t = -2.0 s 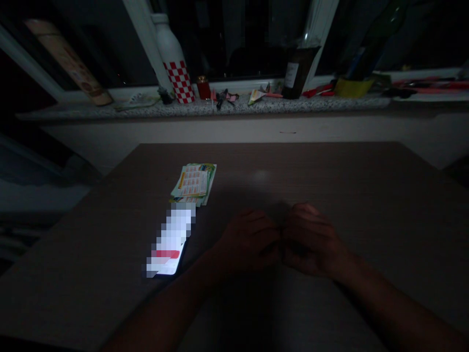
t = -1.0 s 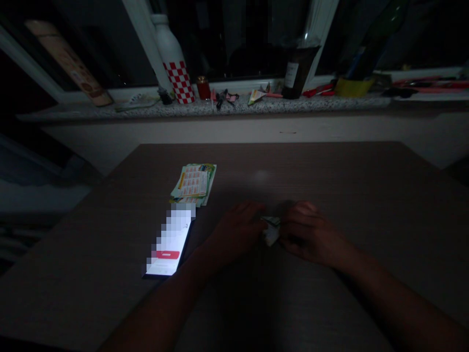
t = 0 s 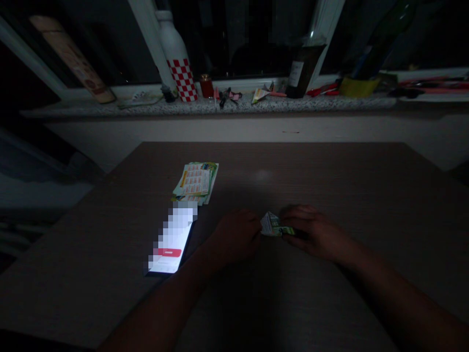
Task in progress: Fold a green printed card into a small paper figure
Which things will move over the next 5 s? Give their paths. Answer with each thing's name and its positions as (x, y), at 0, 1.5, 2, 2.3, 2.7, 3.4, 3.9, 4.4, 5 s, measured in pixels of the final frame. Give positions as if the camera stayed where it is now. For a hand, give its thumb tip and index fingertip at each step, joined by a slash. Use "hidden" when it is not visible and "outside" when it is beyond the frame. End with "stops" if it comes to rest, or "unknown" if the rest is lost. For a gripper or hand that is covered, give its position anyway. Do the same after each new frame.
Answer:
folded green printed card: (274, 226) (272, 222) (271, 222) (270, 222) (270, 221) (271, 221) (276, 222) (280, 229) (283, 231)
left hand: (260, 235)/(259, 235) (265, 226)/(263, 226) (265, 226)/(263, 226) (265, 225)/(263, 224) (266, 225)/(262, 224) (269, 229)/(266, 226) (267, 226)/(266, 227) (273, 232)/(273, 233) (273, 237)/(274, 237)
right hand: (287, 237)/(278, 230) (278, 225)/(273, 222) (276, 224)/(273, 224) (275, 224)/(272, 224) (275, 226)/(272, 223) (277, 230)/(271, 224) (279, 229)/(274, 223) (285, 235)/(280, 233) (287, 238)/(281, 237)

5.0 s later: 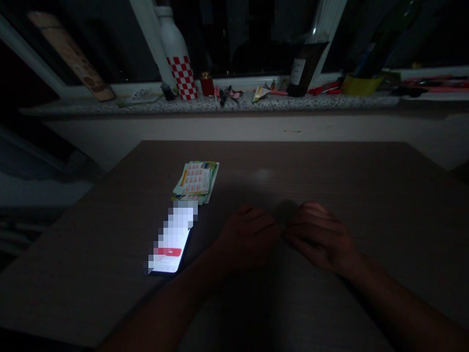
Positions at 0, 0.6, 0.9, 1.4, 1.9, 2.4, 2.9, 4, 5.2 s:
folded green printed card: (284, 231) (287, 232) (284, 230) (286, 230) (284, 230) (284, 232) hidden (290, 216) hidden
left hand: (275, 237)/(276, 237) (274, 235)/(276, 234) (271, 232)/(273, 231) (271, 234)/(273, 232) (274, 235)/(274, 232) (277, 237)/(277, 235) (281, 240)/(277, 242) (255, 224)/(254, 223) (280, 242)/(277, 241)
right hand: (289, 238)/(283, 237) (290, 236)/(295, 239) (292, 236)/(291, 235) (293, 238)/(298, 234) (295, 237)/(293, 237) (296, 239)/(292, 240) (292, 247)/(288, 249) (317, 223)/(318, 224) (288, 246)/(285, 245)

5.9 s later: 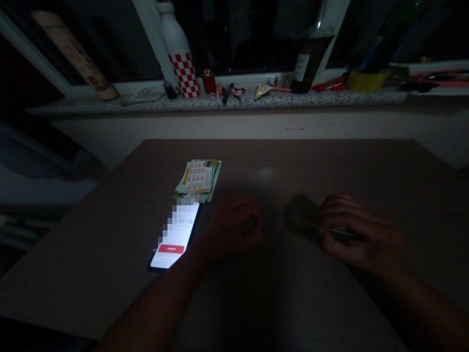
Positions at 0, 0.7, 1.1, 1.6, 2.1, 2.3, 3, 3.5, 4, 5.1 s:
folded green printed card: (320, 227) (316, 229) (314, 231) (292, 237) (297, 242) (291, 242) (290, 234) (289, 229) hidden (287, 233)
left hand: (259, 225)/(259, 224) (285, 245)/(282, 243) (265, 229)/(265, 229) (280, 238)/(279, 238) (288, 244)/(285, 245) (280, 242)/(278, 242) (285, 244)/(281, 244) (271, 233)/(271, 234) (284, 242)/(282, 242) (283, 239)/(284, 238)
right hand: (312, 230)/(315, 232) (291, 247)/(291, 249) (308, 234)/(308, 236) (299, 239)/(298, 241) (291, 245)/(291, 247) (297, 241)/(299, 246) (288, 244)/(289, 245) (308, 232)/(310, 234) (291, 242)/(292, 244) (296, 235)/(295, 235)

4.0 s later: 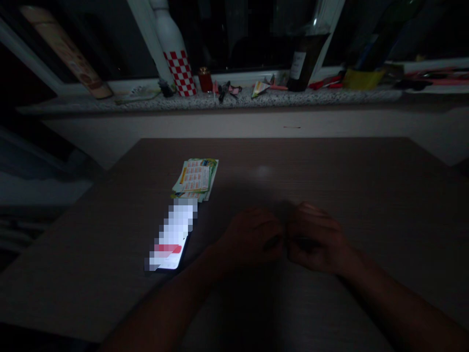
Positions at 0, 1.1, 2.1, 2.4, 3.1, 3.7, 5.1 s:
folded green printed card: hidden (284, 232) (273, 252) (273, 253) (274, 255) (278, 256) (280, 259)
left hand: (281, 241)/(279, 240) (280, 238)/(281, 237) (280, 232)/(277, 243) (282, 234)/(278, 243) (284, 237)/(276, 248) (283, 242)/(275, 251) (286, 242)/(274, 254)
right hand: (288, 241)/(289, 242) (293, 233)/(292, 234) (287, 233)/(282, 233) (286, 235)/(282, 236) (284, 239)/(284, 239) (284, 242)/(291, 242) (291, 240)/(293, 248)

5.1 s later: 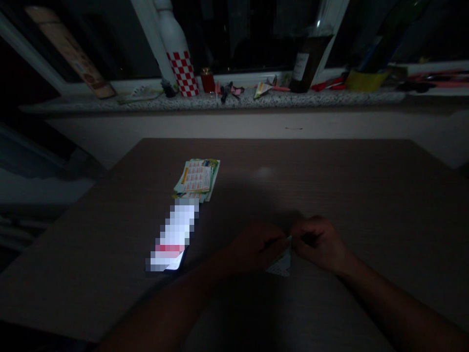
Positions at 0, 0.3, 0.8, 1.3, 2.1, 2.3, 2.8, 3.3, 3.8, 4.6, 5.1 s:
folded green printed card: (282, 261) (282, 258) (280, 254) (281, 257) (279, 253) (277, 246) (292, 222) (300, 216) (302, 215) (291, 218) (280, 208)
left hand: (289, 244)/(276, 256) (289, 243)/(277, 254) (286, 238)/(276, 250) (287, 242)/(275, 252) (285, 234)/(275, 247) (281, 228)/(272, 243) (278, 223)/(277, 230) (276, 221)/(275, 233) (279, 232)/(282, 230) (279, 241)/(278, 238) (281, 230)/(279, 232)
right hand: (294, 242)/(295, 250) (291, 238)/(293, 246) (289, 241)/(294, 244) (290, 238)/(294, 245) (287, 239)/(291, 240) (284, 238)/(289, 237) (301, 212)/(304, 218) (283, 225)/(289, 237) (286, 222)/(289, 233) (281, 231)/(289, 240) (283, 230)/(288, 236)

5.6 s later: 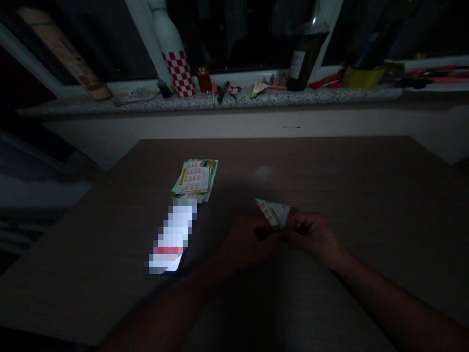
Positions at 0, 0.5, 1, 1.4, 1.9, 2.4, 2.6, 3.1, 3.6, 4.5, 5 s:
folded green printed card: (275, 213) (273, 210) (274, 217) (275, 216) (271, 214) (268, 211) (268, 209) (271, 205) (270, 205) (281, 220) (289, 234)
left hand: (278, 236)/(277, 242) (280, 232)/(274, 243) (283, 239)/(277, 251) (284, 235)/(282, 246) (283, 234)/(274, 247) (279, 229)/(272, 243) (280, 229)/(279, 231) (261, 207)/(261, 196) (261, 211)/(262, 200) (271, 224)/(275, 210) (279, 233)/(277, 218)
right hand: (282, 235)/(288, 238) (284, 234)/(290, 243) (285, 236)/(291, 244) (282, 239)/(290, 239) (286, 234)/(290, 238) (281, 231)/(286, 236) (285, 223)/(287, 232) (290, 214)/(292, 226) (287, 214)/(287, 220) (288, 217)/(298, 226) (286, 229)/(289, 231)

